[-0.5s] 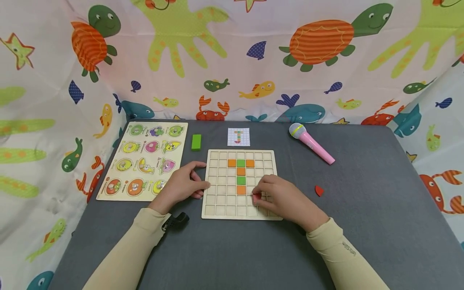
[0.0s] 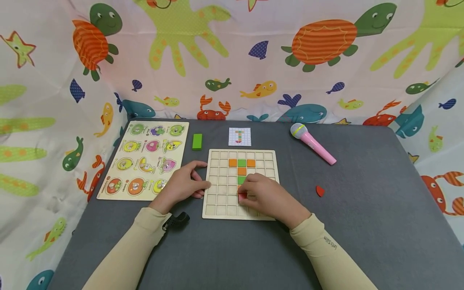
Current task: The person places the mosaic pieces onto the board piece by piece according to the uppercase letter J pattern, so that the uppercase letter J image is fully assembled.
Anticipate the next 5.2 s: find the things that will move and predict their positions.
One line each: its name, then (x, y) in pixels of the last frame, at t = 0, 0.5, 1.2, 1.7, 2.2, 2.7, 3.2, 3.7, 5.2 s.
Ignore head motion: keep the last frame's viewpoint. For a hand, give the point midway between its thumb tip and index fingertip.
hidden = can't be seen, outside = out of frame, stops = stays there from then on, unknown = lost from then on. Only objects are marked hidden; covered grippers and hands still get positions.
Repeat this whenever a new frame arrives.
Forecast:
red quarter-circle mosaic tile: (320, 191) (320, 191) (320, 191) (320, 191) (320, 191) (320, 191) (320, 191) (321, 191) (241, 191)
right hand: (242, 198) (242, 200) (244, 199) (245, 197) (245, 197) (264, 186) (308, 189) (324, 194) (245, 193)

